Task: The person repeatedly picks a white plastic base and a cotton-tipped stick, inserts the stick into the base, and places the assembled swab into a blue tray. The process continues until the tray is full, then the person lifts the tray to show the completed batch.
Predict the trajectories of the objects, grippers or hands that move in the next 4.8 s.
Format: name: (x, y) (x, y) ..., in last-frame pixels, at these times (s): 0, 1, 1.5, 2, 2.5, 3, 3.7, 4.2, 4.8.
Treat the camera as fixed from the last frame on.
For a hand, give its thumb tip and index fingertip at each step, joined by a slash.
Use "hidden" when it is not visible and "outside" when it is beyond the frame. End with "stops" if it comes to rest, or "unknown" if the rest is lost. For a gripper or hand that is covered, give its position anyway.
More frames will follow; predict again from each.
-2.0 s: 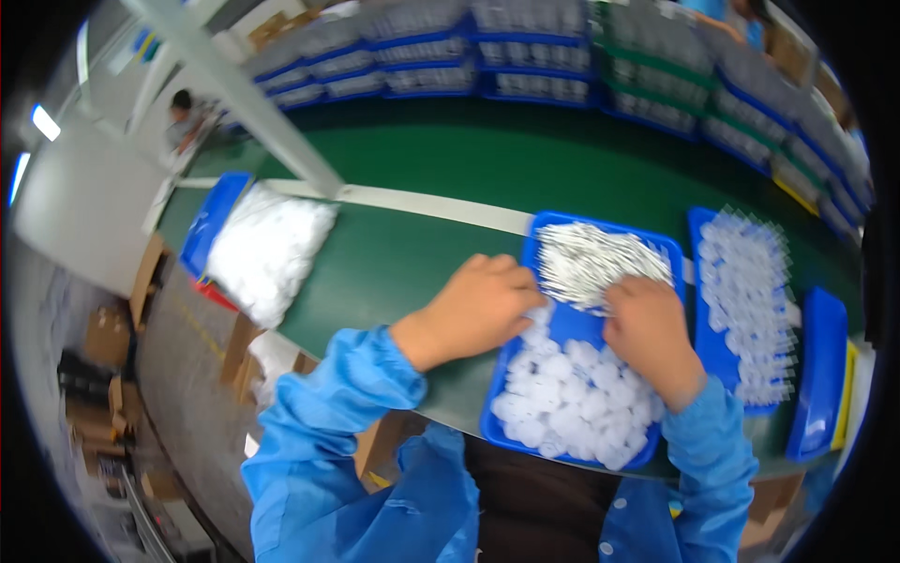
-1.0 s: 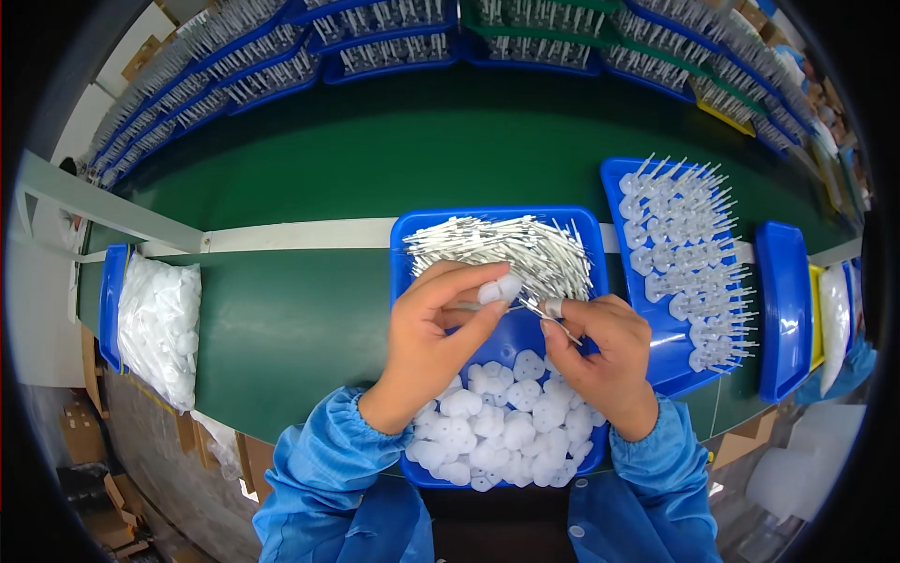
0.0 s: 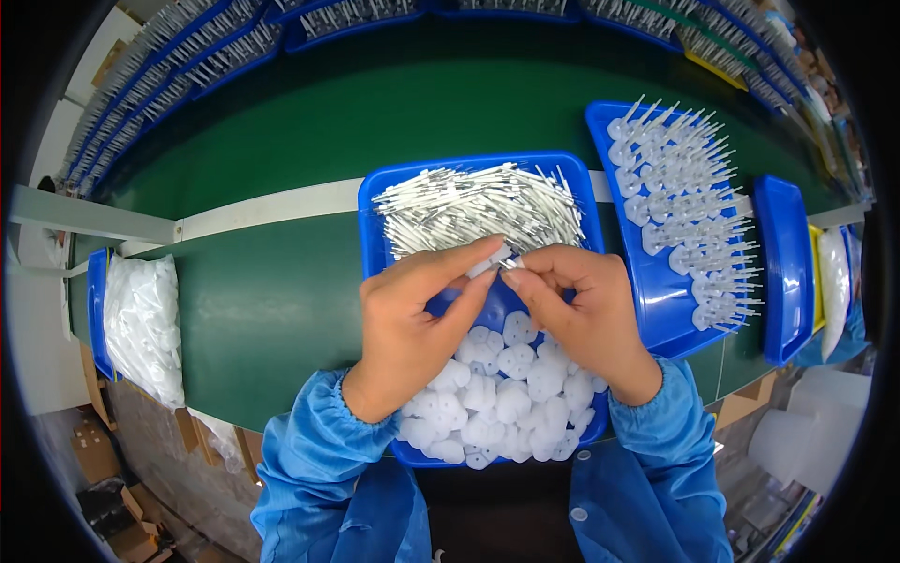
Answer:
white plastic base: (488, 260) (497, 269) (515, 292) (521, 300) (408, 211) (459, 244) (469, 254) (478, 271) (483, 265)
thin white-tipped stick: (510, 265) (538, 269) (500, 265) (461, 261) (422, 257) (484, 297) (487, 298) (500, 299) hidden
left hand: (479, 279)/(491, 241) (503, 297)/(498, 238) (505, 303)/(520, 270) (504, 314)/(524, 275) (406, 222)/(403, 178) (457, 264)/(464, 211) (461, 270)/(478, 231) (472, 285)/(486, 244) (498, 295)/(484, 236)
right hand: (509, 284)/(518, 277) (525, 285)/(534, 249) (528, 302)/(532, 262) (536, 287)/(541, 263) (508, 273)/(502, 266) (514, 279)/(511, 254) (503, 274)/(516, 259) (498, 277)/(511, 274) (507, 277)/(514, 265)

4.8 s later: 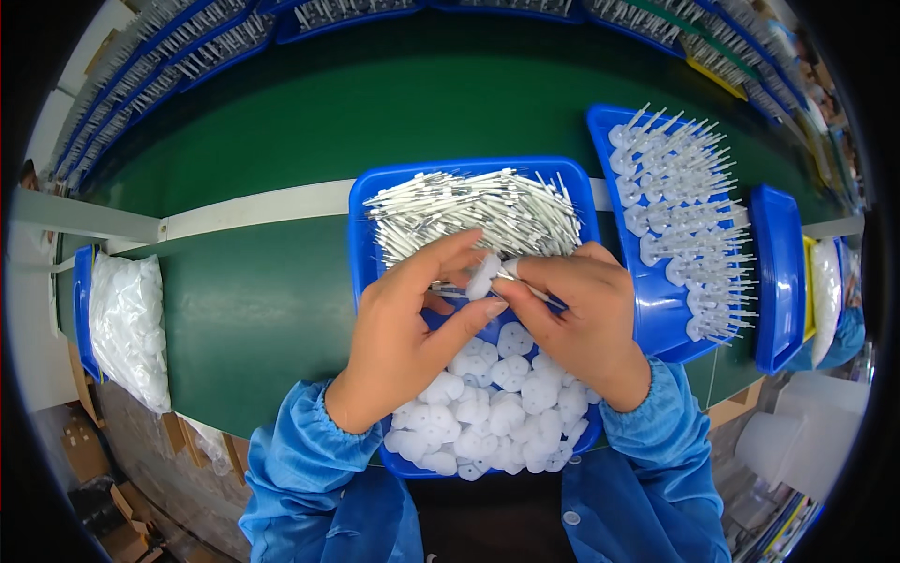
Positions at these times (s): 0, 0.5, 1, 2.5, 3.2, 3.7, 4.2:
white plastic base: (482, 276) (499, 298) (482, 271) (469, 261) (485, 278) (484, 286) (492, 296)
thin white-tipped stick: (526, 286) hidden hidden (481, 310) (507, 326) (510, 323) hidden
thin white-tipped stick: hidden hidden hidden (507, 280) (509, 278) (534, 294) hidden
left hand: (497, 306)/(484, 245) (492, 317)/(510, 272) (476, 301)/(487, 238) (448, 284)/(476, 238) (458, 302)/(491, 255) (468, 311)/(488, 260) (493, 323)/(501, 254)
right hand: (505, 288)/(514, 276) (513, 306)/(518, 262) (537, 276)/(536, 270) (517, 302)/(524, 278) (502, 297)/(514, 294) (501, 297)/(513, 285) (514, 313)/(522, 261)

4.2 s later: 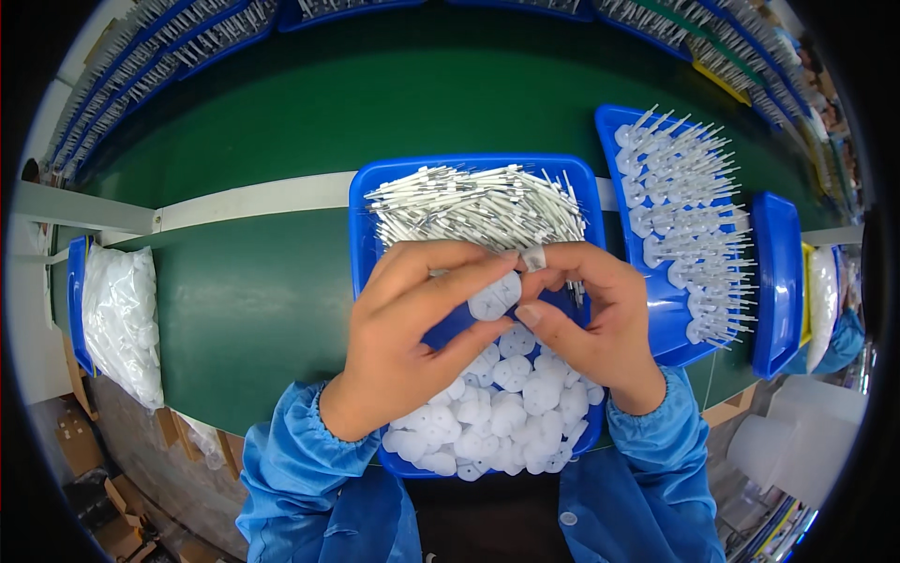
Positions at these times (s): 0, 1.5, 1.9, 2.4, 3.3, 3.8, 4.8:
white plastic base: (494, 296) (502, 311) (560, 289) (658, 310) hidden hidden hidden
white plastic base: hidden hidden hidden hidden (508, 318) (477, 265) (481, 265)
thin white-tipped stick: hidden hidden hidden hidden (563, 255) (513, 276) (506, 271)
left hand: (494, 323)/(506, 253) (482, 302)/(495, 289) (468, 300)/(487, 269) (453, 303)/(467, 287) (492, 321)/(515, 301) (476, 287)/(482, 229) (474, 285)/(493, 239)
right hand: (515, 313)/(526, 260) (523, 316)/(526, 304) (575, 309)/(585, 301) (650, 317)/(658, 310) (549, 270)/(553, 234) (517, 296)/(528, 271) (506, 289)/(512, 290)

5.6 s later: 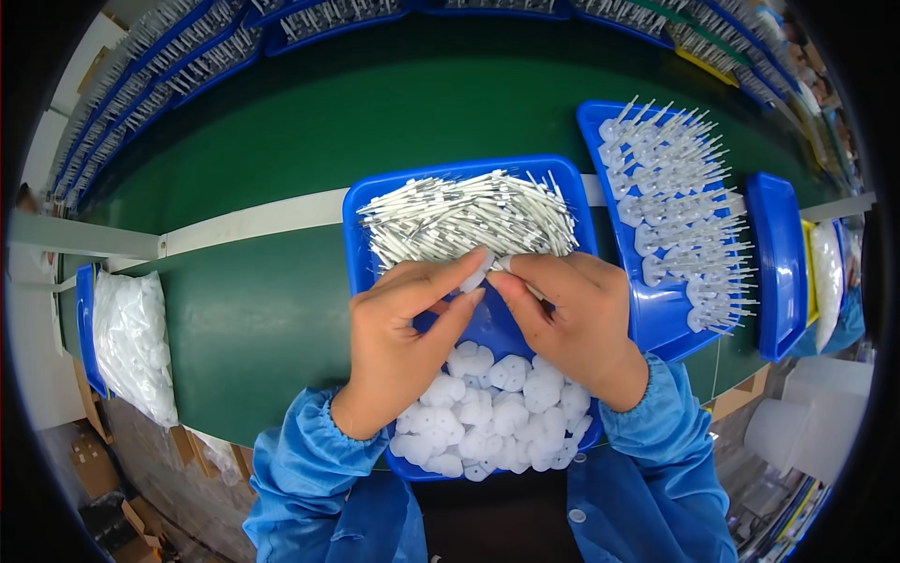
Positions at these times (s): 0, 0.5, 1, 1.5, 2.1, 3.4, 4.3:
white plastic base: (477, 272) (482, 277) (501, 297) (408, 254) (445, 254) (470, 275) (475, 278)
thin white-tipped stick: (503, 269) (529, 277) (496, 283) (453, 291) (469, 319) (500, 318) (526, 298)
left hand: (469, 302)/(480, 249) (485, 307)/(480, 245) (492, 322)/(511, 264) (420, 280)/(391, 228) (445, 267)/(451, 228) (459, 293)/(476, 252) (482, 304)/(468, 240)
right hand: (495, 281)/(510, 272) (511, 292)/(520, 256) (515, 303)/(521, 266) (509, 319)/(508, 303) (507, 293)/(512, 268) (490, 297)/(496, 288) (497, 290)/(505, 267)

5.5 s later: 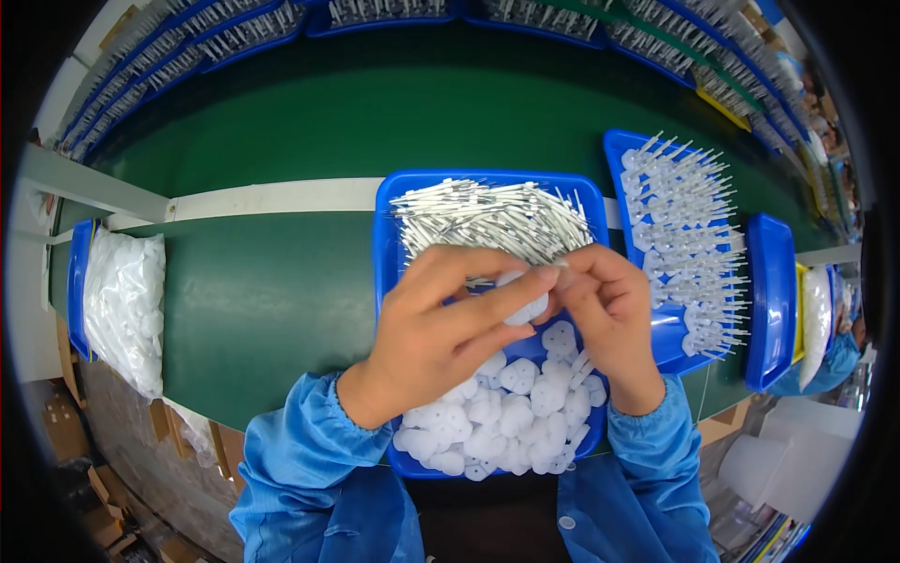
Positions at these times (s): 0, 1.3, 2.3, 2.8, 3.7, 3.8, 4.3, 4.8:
white plastic base: (522, 298) (480, 252) (496, 266) (495, 277) (507, 284) (512, 289) (520, 295) (520, 319)
thin white-tipped stick: hidden (520, 276) (517, 276) (534, 290) hidden hidden hidden hidden
left hand: (506, 316)/(531, 270) (462, 280)/(485, 221) (473, 285)/(500, 245) (473, 293)/(502, 255) (498, 311)/(510, 254) (497, 312)/(515, 262) (498, 314)/(529, 268) (481, 319)/(526, 276)
right hand: (548, 284)/(548, 278) (530, 299)/(530, 273) (512, 289)/(514, 286) (508, 284)/(522, 279) (523, 302)/(535, 255) (522, 303)/(535, 257) (532, 309)/(540, 268) (555, 325)/(546, 308)

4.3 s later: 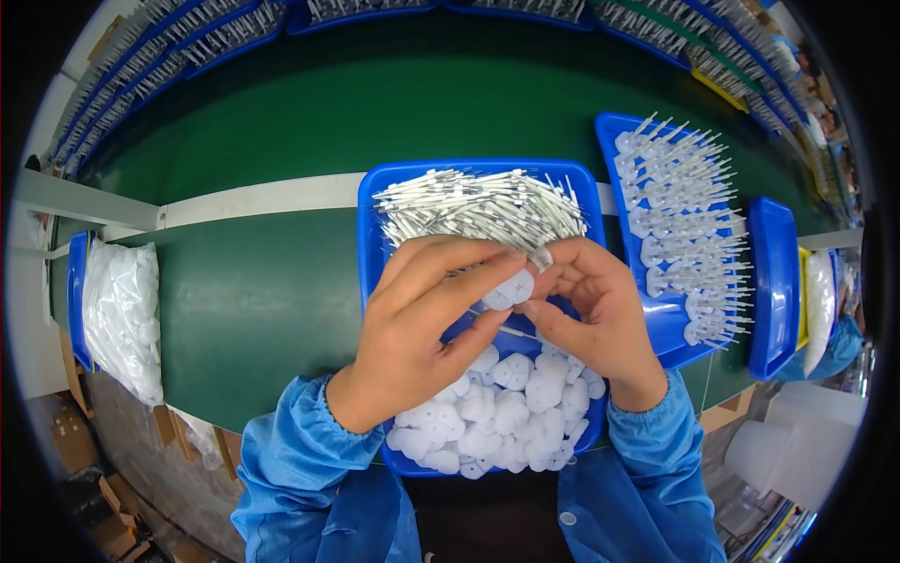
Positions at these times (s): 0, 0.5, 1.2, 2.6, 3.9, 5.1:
white plastic base: (508, 289) (511, 313) (506, 326) hidden hidden hidden
white plastic base: hidden hidden hidden hidden (539, 262) (503, 269)
thin white-tipped stick: hidden hidden hidden hidden (603, 293) (525, 270)
left hand: (486, 309)/(514, 261) (471, 315)/(515, 269) (488, 314)/(498, 306) (615, 321)/(630, 303) (527, 286)/(555, 248) (489, 292)/(513, 241)
right hand: (521, 302)/(528, 260) (548, 317)/(538, 301) (524, 327)/(527, 319) (586, 465)/(602, 458) (589, 305)/(596, 277) (514, 298)/(531, 278)

